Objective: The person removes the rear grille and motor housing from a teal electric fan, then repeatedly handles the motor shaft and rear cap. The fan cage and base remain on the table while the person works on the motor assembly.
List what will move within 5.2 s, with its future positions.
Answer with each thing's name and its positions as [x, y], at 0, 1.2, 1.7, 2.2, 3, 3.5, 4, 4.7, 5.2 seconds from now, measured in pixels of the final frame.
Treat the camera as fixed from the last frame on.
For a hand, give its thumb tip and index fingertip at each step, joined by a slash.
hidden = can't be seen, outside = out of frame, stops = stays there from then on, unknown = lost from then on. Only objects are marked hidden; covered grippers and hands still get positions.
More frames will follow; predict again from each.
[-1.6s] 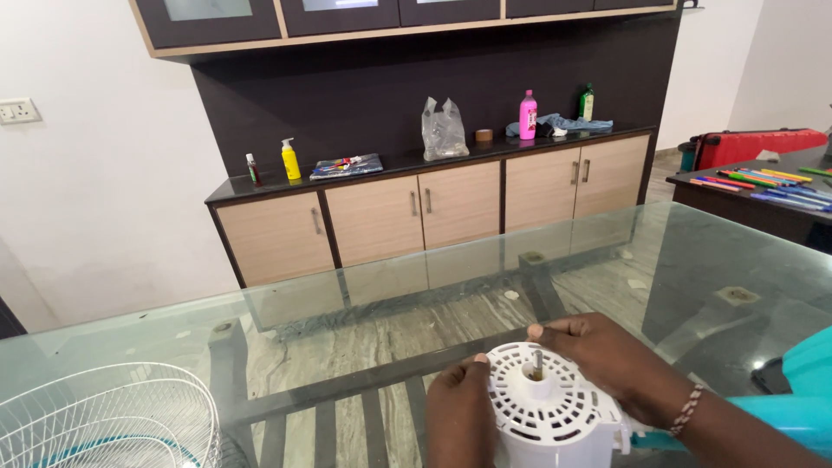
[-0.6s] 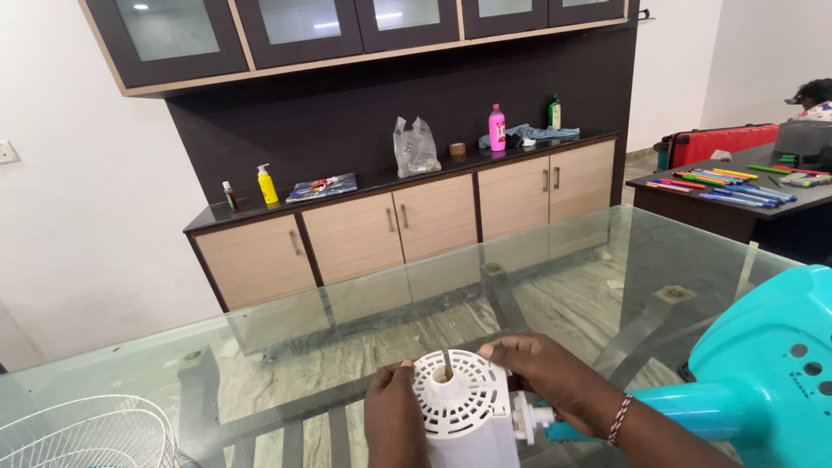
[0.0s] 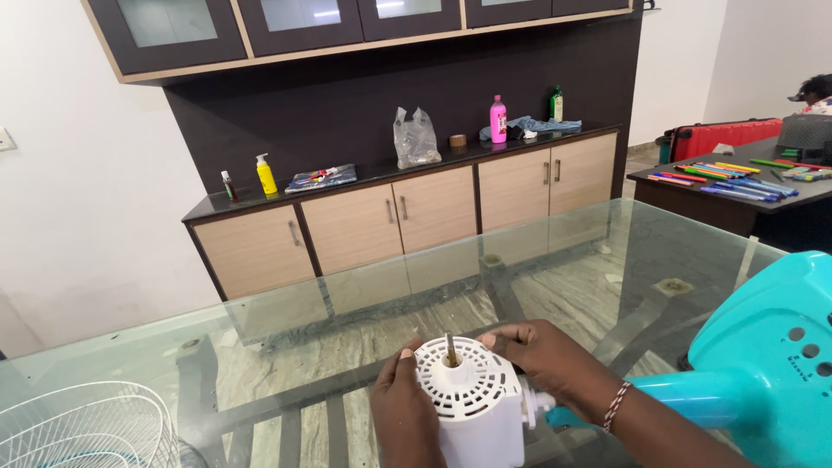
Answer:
teal fan body with white motor housing: [670, 398] [673, 394] [676, 389] [661, 388] [611, 398] [657, 384] [661, 375] [675, 375] [665, 365]
white slotted round motor cap: [460, 377] [463, 370] [466, 375] [466, 377] [473, 373] [486, 386] [485, 373] [486, 371] hidden
left hand: [404, 351]/[424, 343] [409, 346]/[429, 339] [413, 357]/[430, 339] [405, 350]/[430, 341] [415, 344]/[439, 340] [432, 337]/[440, 340] [449, 326]/[436, 316] [516, 422]/[444, 333] unknown
right hand: [483, 338]/[473, 350] [484, 362]/[477, 351] [485, 364]/[479, 352] [488, 355]/[478, 343] [500, 361]/[480, 332] [453, 341]/[467, 344] [462, 319]/[476, 330] [460, 326]/[470, 341] [467, 318]/[475, 335]

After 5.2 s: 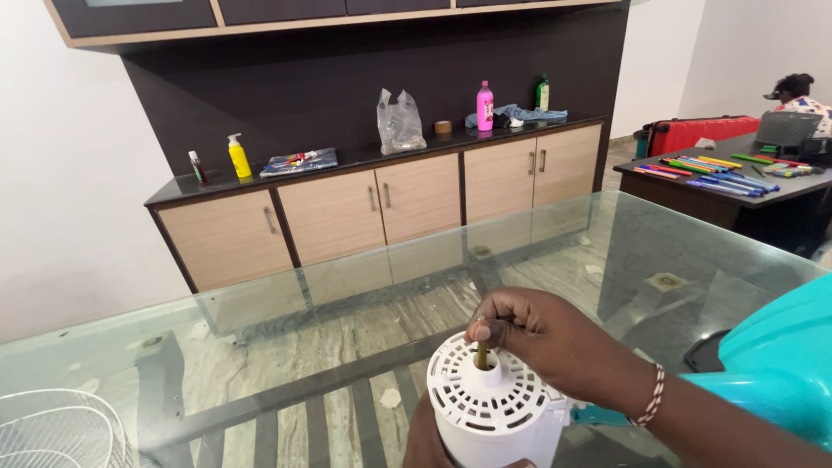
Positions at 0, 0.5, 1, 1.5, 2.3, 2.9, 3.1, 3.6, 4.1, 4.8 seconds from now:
teal fan body with white motor housing: [715, 393] [716, 380] [684, 379] [675, 372] [677, 376] [698, 379] [708, 379] [616, 395] [636, 403] [633, 403]
white slotted round motor cap: hidden hidden hidden hidden hidden [456, 367] [457, 370] [455, 348] [479, 360] [474, 364]
right hand: [474, 329]/[481, 348] [476, 306]/[473, 326] [458, 330]/[460, 347] [456, 335]/[462, 349] [448, 344]/[458, 348] [461, 426]/[460, 325] [466, 439]/[468, 319] [469, 413]/[470, 299] [496, 431]/[482, 317] [498, 432]/[486, 329]

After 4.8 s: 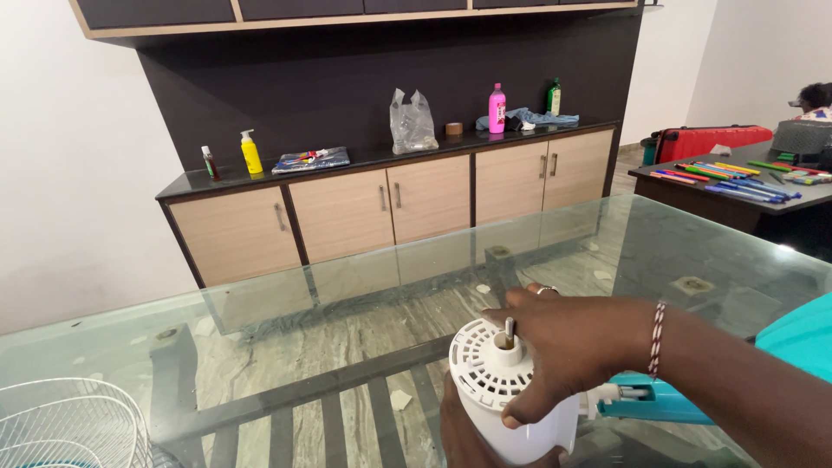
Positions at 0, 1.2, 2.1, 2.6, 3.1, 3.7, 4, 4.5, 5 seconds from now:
teal fan body with white motor housing: [657, 403] [674, 408] [727, 387] [753, 381] [731, 384] [741, 393] [736, 392] [744, 399] [754, 387]
white slotted round motor cap: [495, 361] [508, 352] [507, 356] [512, 350] [503, 336] [505, 346] [495, 347] [499, 354] [502, 352]
right hand: [521, 428]/[507, 328] [521, 409]/[517, 306] [498, 408]/[524, 325] [506, 405]/[529, 318] [485, 359]/[517, 313] [487, 344]/[491, 312] [480, 346]/[499, 320] [475, 365]/[485, 315] [493, 359]/[503, 318]

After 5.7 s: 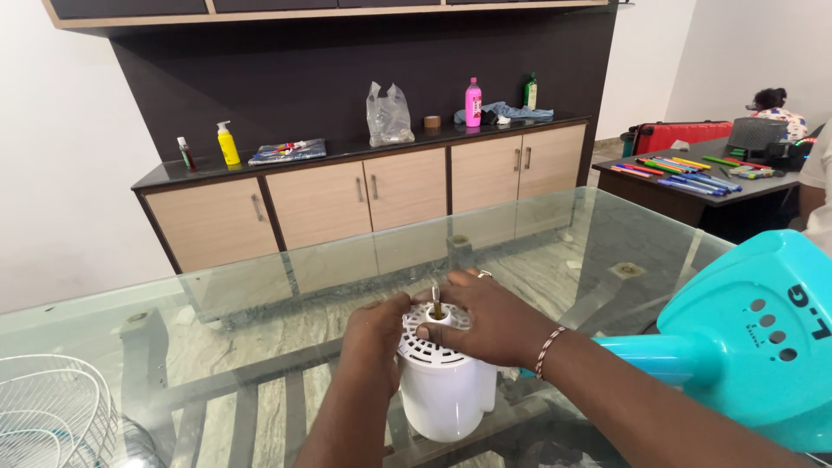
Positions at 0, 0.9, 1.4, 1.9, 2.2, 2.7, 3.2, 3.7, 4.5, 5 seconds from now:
teal fan body with white motor housing: [637, 358] [653, 358] [661, 361] [662, 358] [659, 362] [642, 368] [640, 364] [637, 366] [657, 358] [656, 360]
white slotted round motor cap: [434, 334] [448, 350] [451, 349] [456, 343] [449, 334] [447, 332] [448, 331] [453, 329] stops
left hand: [404, 297]/[415, 306] [394, 312]/[420, 305] [409, 331]/[419, 306] [475, 374]/[442, 333] [472, 374]/[424, 318] [484, 386]/[422, 312] [480, 386]/[424, 306] [476, 379]/[423, 298] [483, 374]/[422, 294] [485, 370]/[422, 300]
right hand: [421, 339]/[424, 305] [426, 323]/[435, 307] [455, 359]/[457, 323] [514, 355]/[479, 315] [504, 361]/[469, 321] [497, 344]/[475, 293] [476, 307]/[468, 316] [475, 304]/[471, 327] [477, 326]/[465, 311] [470, 325]/[458, 315]

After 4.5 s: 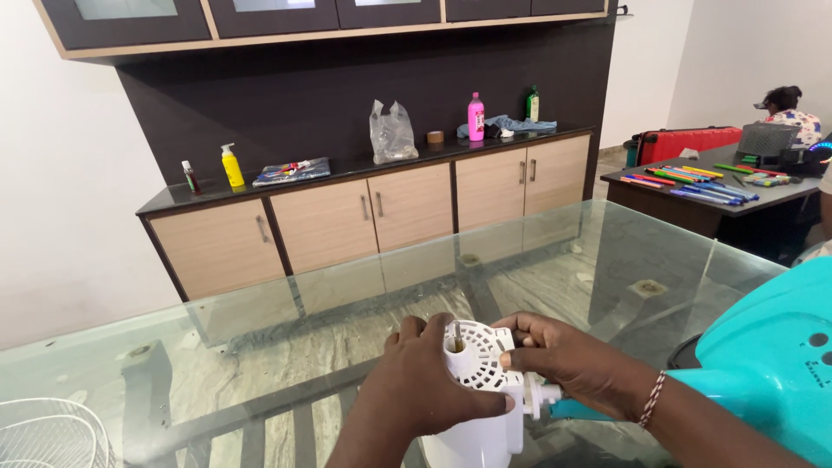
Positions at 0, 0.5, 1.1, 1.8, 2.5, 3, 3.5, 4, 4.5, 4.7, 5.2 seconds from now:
teal fan body with white motor housing: [689, 390] [688, 392] [699, 394] [703, 392] [699, 389] [607, 400] [609, 402] [600, 402] [575, 407] [571, 405] [562, 398]
white slotted round motor cap: [473, 356] [468, 355] [468, 353] [475, 354] [469, 355] [468, 363] [475, 377] [478, 396] [481, 393] [464, 392] [475, 397]
left hand: [506, 409]/[436, 322] [508, 406]/[437, 328] [491, 385]/[438, 333] [498, 378]/[443, 322] [485, 369]/[435, 314] [484, 379]/[428, 323] [491, 421]/[442, 334] [460, 404]/[439, 342] [463, 398]/[441, 344] [459, 400]/[440, 340] [450, 393]/[438, 339]
right hand: [497, 357]/[482, 339] [490, 357]/[475, 344] [504, 363]/[488, 357] [505, 374]/[479, 349] [498, 357]/[483, 345] [525, 316]/[512, 315] [489, 315]/[490, 329] [499, 342]/[486, 349] [464, 329]/[461, 340] [467, 367]/[464, 371] [449, 348]/[466, 364]

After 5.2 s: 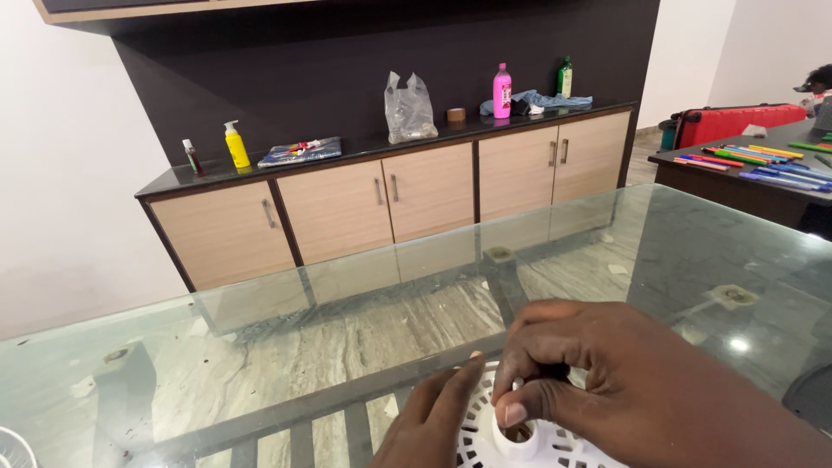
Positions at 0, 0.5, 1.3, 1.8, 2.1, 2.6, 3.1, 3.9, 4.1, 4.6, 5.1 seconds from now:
teal fan body with white motor housing: [649, 462] [640, 458] outside outside outside hidden hidden hidden hidden hidden outside
white slotted round motor cap: [523, 439] [525, 436] [508, 452] [505, 443] [500, 451] [499, 452] [485, 441] [471, 411] [485, 429] [484, 424] [469, 464]
small metal screw: hidden hidden hidden hidden [501, 439] [503, 455] outside [505, 408] [505, 395] [502, 400] [472, 418]
left hand: [491, 433]/[473, 360] [478, 431]/[477, 359] [489, 449]/[475, 397] [483, 452]/[474, 443] [479, 440]/[473, 432] [478, 437]/[465, 430] [474, 437]/[471, 428] [460, 440]/[460, 419] [472, 438]/[469, 417] [467, 438]/[469, 414] [452, 401]/[451, 381]
right hand: [502, 399]/[523, 420] [504, 384]/[517, 390] [483, 404]/[496, 415] [511, 400]/[483, 395] [521, 428]/[522, 436] outside/[517, 449] outside [503, 427]/[512, 446] [508, 422]/[514, 433] [498, 416]/[515, 420] [506, 435]/[501, 432]

